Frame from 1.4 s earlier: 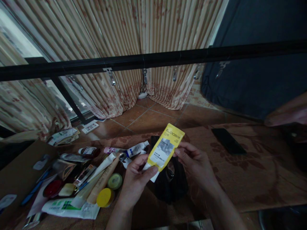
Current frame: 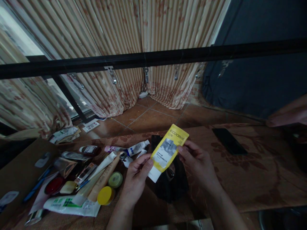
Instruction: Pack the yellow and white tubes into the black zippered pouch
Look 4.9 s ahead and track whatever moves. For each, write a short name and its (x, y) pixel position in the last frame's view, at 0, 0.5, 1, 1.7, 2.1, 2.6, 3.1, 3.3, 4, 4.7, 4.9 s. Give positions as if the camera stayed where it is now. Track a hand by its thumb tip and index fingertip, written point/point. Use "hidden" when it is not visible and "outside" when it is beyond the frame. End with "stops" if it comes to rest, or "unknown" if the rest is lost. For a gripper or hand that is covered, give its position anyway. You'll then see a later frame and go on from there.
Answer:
yellow tube with white cap: (168, 151) (169, 152) (167, 150) (169, 152) (165, 151) (165, 151) (164, 152) (164, 152) (159, 153) stops
left hand: (154, 160)/(157, 156) (158, 166)/(158, 156) (154, 164)/(153, 152) (151, 164)/(158, 160) (147, 157)/(139, 145) (147, 157)/(138, 145) (147, 156)/(139, 145) (145, 156)/(138, 145) (141, 154)/(139, 149) (141, 153)/(141, 151) (140, 153)/(143, 154)
right hand: (177, 147)/(175, 144) (180, 146)/(183, 149) (182, 143)/(183, 150) (192, 144)/(186, 143) (185, 148)/(185, 142) (184, 150)/(184, 144) (182, 150)/(182, 147) (182, 150)/(181, 147) (176, 156)/(175, 147) (176, 155)/(173, 149) (175, 155)/(172, 151)

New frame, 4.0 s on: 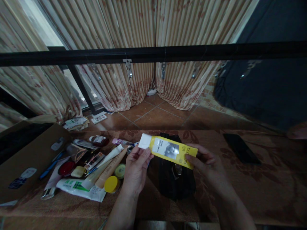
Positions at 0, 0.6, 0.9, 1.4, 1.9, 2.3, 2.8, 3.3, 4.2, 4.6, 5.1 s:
yellow tube with white cap: (168, 150) (167, 151) (167, 151) (167, 152) (163, 152) (162, 152) (165, 151) (163, 151) (160, 151) stops
left hand: (150, 149)/(148, 144) (150, 148)/(150, 146) (150, 147)/(152, 150) (154, 151)/(155, 151) (151, 150)/(154, 152) (150, 150)/(152, 154) (161, 153)/(160, 161) (159, 154)/(160, 161) (168, 160)/(168, 156) (167, 159)/(167, 156) (173, 165)/(172, 160)
right hand: (185, 155)/(184, 147) (186, 155)/(182, 149) (185, 155)/(181, 150) (186, 155)/(182, 154) (183, 156)/(181, 154) (181, 157)/(178, 155) (182, 155)/(180, 151) (180, 155)/(179, 152) (178, 155)/(176, 151) stops

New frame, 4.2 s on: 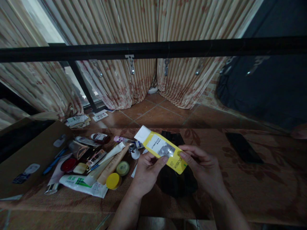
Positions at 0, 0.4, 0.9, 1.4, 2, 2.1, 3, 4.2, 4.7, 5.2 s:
left hand: (170, 158)/(170, 154) (169, 157)/(169, 154) (175, 163)/(175, 158) (174, 161)/(174, 157) (156, 147)/(160, 151) (155, 148)/(159, 151) (165, 153)/(166, 158) (152, 148)/(157, 156) (150, 148)/(153, 158) (150, 148)/(153, 153)
right hand: (180, 154)/(178, 149) (179, 154)/(177, 149) (178, 154)/(176, 150) (175, 158)/(173, 153) (180, 158)/(173, 156) (174, 163)/(173, 149) (181, 153)/(180, 149) (179, 156)/(178, 163) (177, 157)/(175, 163) (176, 158)/(174, 164)

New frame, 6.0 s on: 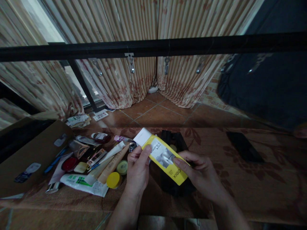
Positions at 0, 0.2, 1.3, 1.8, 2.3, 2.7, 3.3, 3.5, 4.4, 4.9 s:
yellow tube with white cap: (162, 155) (162, 155) (162, 154) (164, 149) (163, 148) (164, 146) (164, 144) (166, 142) (169, 146) (169, 153)
left hand: (151, 146)/(152, 144) (152, 147)/(152, 144) (166, 155)/(166, 153) (173, 160)/(174, 158) (170, 157)/(170, 157) (162, 149)/(162, 160) (170, 156)/(168, 161) (173, 161)/(172, 165) (170, 157)/(170, 163) (164, 153)/(164, 162)
right hand: (174, 162)/(172, 167) (174, 163)/(171, 167) (175, 157)/(170, 159) (177, 154)/(173, 155) (174, 159)/(172, 153) (172, 159)/(171, 153) (176, 155)/(173, 150) (177, 153)/(174, 149) (179, 154)/(178, 159) (178, 157)/(178, 164)

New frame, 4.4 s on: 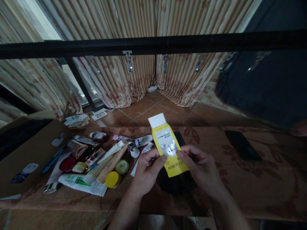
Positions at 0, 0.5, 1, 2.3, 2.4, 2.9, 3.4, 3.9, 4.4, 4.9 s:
yellow tube with white cap: (168, 145) (168, 152) (173, 160) (172, 173) (171, 173) (167, 175) (166, 174) (163, 173) (162, 173) (166, 166)
left hand: (169, 156)/(169, 162) (163, 152)/(163, 161) (165, 155)/(166, 165) (166, 155)/(165, 164) (165, 154)/(165, 164) (161, 154)/(157, 168) (166, 155)/(167, 156) stops
right hand: (178, 153)/(177, 158) (176, 155)/(177, 163) (178, 154)/(179, 164) (177, 156)/(179, 167) (176, 156)/(178, 167) (173, 157)/(178, 170) (171, 158)/(174, 169) (169, 160)/(176, 172) stops

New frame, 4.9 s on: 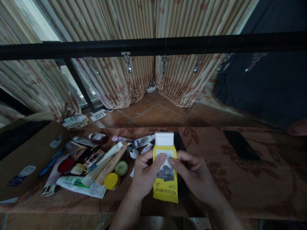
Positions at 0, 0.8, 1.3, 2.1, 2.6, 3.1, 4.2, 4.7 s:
yellow tube with white cap: (165, 167) (171, 158) (174, 156) (178, 153) (176, 144) (181, 139) (181, 138) (178, 139)
left hand: (166, 156)/(169, 157) (169, 159)/(168, 169) (169, 160)/(167, 170) (175, 169)/(172, 173) (172, 163)/(173, 168) (170, 161)/(161, 174) (169, 161)/(164, 172) (168, 160)/(167, 166)
right hand: (169, 161)/(173, 172) (175, 155)/(176, 162) (175, 157)/(173, 151) (180, 152)/(178, 148) (177, 156)/(175, 157) (180, 153)/(177, 152) (175, 158)/(174, 148) (173, 160)/(172, 148)

